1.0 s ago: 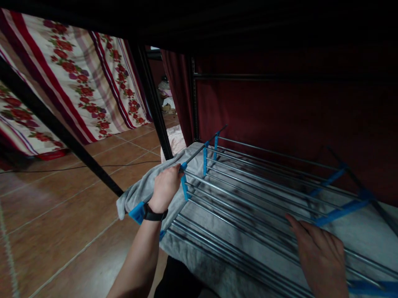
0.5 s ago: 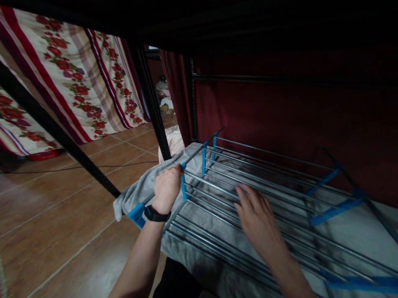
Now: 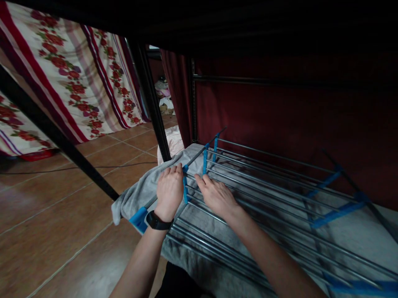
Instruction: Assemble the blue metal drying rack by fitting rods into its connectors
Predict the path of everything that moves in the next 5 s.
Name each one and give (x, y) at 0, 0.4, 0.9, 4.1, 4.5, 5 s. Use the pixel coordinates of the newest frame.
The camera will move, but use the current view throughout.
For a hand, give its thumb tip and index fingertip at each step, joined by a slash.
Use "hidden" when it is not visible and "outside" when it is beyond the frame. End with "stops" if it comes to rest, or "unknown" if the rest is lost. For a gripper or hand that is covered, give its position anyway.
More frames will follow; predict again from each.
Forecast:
bundle of loose metal rods: (230, 262) (230, 262) (230, 262) (244, 265) (243, 265) (235, 248)
left hand: (179, 174)/(182, 164) (180, 184)/(179, 180) unknown

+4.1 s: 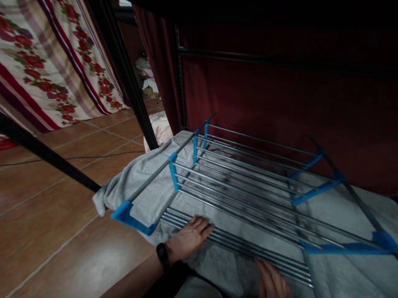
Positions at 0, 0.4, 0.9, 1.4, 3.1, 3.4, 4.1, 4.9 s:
bundle of loose metal rods: (231, 243) (230, 244) (224, 231) (231, 222) stops
left hand: (205, 240)/(215, 228) (205, 235)/(217, 231) (205, 223)/(216, 222) (211, 222)/(219, 211) (183, 246)/(192, 232) unknown

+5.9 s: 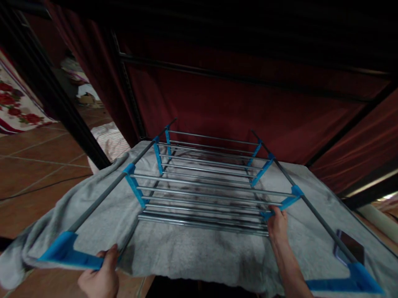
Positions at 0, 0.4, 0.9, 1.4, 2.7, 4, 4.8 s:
bundle of loose metal rods: (203, 223) (203, 223) (203, 223) (203, 223) (208, 224) (210, 231) (208, 228)
left hand: (116, 246)/(109, 260) (118, 244)/(112, 257) (120, 238)/(114, 251) (121, 235)/(117, 246) (129, 230)/(125, 246) (115, 263)/(100, 260) (193, 247)/(199, 240)

